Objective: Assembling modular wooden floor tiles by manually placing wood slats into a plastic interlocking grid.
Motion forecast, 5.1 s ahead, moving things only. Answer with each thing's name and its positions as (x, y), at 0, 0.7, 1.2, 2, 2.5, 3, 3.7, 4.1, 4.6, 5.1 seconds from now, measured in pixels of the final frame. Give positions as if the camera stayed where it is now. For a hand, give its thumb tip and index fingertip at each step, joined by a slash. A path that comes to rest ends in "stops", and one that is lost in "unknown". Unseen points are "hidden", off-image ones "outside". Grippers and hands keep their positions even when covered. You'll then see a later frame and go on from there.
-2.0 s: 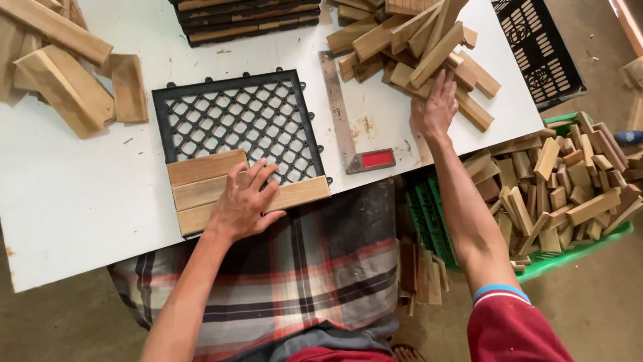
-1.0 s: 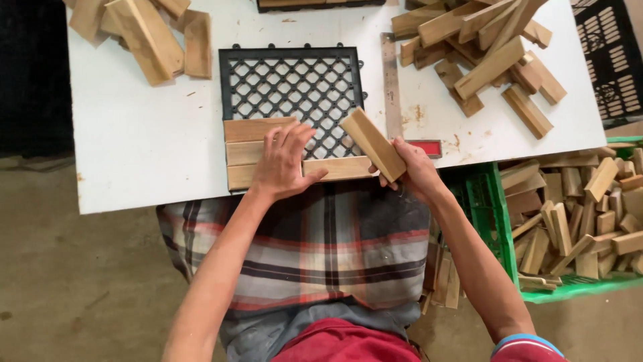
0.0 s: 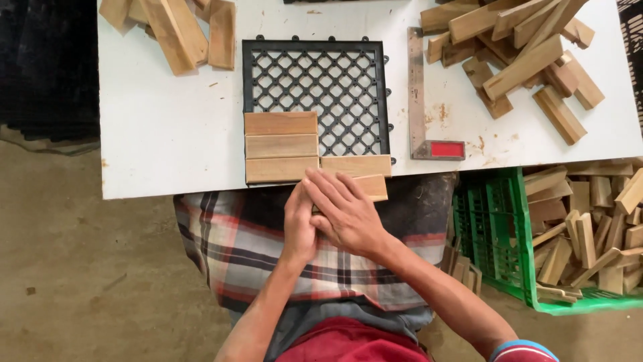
wooden slat: (354, 190) (368, 138) (348, 139) (350, 145) stops
wooden slat: (523, 66) (523, 66) (523, 66) (523, 66) (535, 62) (401, 139) (370, 175) (368, 133) (351, 115) (351, 122)
left hand: (306, 181)/(320, 177) (307, 145)/(311, 139) (315, 143)/(318, 132) (319, 145)/(318, 142) (317, 149)/(316, 148) (340, 145)/(337, 132) (348, 148)/(352, 161) (318, 127)/(323, 131) (314, 124)/(314, 117) (315, 125)/(312, 112)
right hand: (311, 213)/(304, 182) (374, 154)/(378, 125) (362, 149)/(361, 125) (347, 185)/(357, 133) (484, 69)/(555, 54) (392, 161)/(409, 131) (367, 191)/(371, 159) (376, 151)/(377, 121) (354, 125)/(354, 105) (344, 131)/(338, 108)

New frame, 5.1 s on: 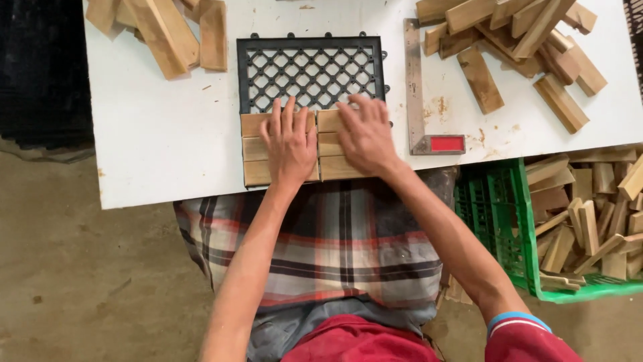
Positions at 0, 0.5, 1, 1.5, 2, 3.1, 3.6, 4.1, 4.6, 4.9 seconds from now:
wooden slat: hidden hidden hidden hidden (530, 1) (340, 175) (331, 178) (339, 131) (347, 101) (348, 101)
left hand: (312, 126)/(309, 112) (315, 128)/(302, 109) (314, 133)/(302, 112) (318, 131)/(305, 113) (322, 131)/(309, 111) (304, 147)/(317, 141) (287, 154)/(302, 153) (296, 121)/(305, 123) (310, 109)/(309, 103) (313, 116)/(313, 109)
right hand: (342, 130)/(335, 107) (347, 139)/(350, 110) (355, 172)/(361, 130) outside (473, 56)/(501, 6) (317, 198)/(317, 154) (349, 191)/(356, 139) (361, 152)/(363, 120) (368, 103)/(356, 87) (378, 97)/(366, 90)

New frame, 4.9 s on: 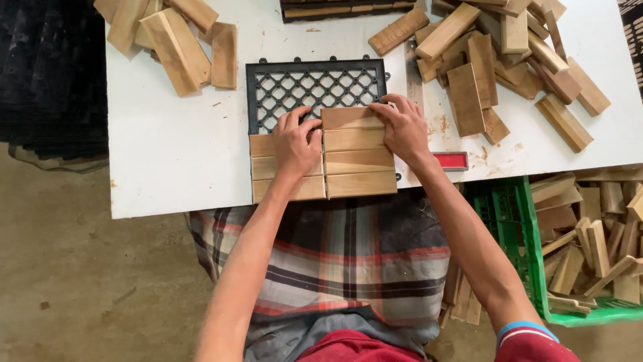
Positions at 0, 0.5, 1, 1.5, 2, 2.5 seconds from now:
wooden slat: (465, 100) (463, 96) (369, 141) (336, 136) (353, 94) (358, 98)
left hand: (320, 131)/(319, 125) (321, 135)/(319, 130) (338, 137)/(327, 113) (298, 117)/(302, 136) (319, 110)/(315, 98) (326, 116)/(326, 102)
right hand: (382, 114)/(371, 107) (454, 116)/(486, 90) (376, 135)/(366, 137) (346, 147)/(345, 117) (377, 93)/(364, 83) (417, 103)/(421, 82)

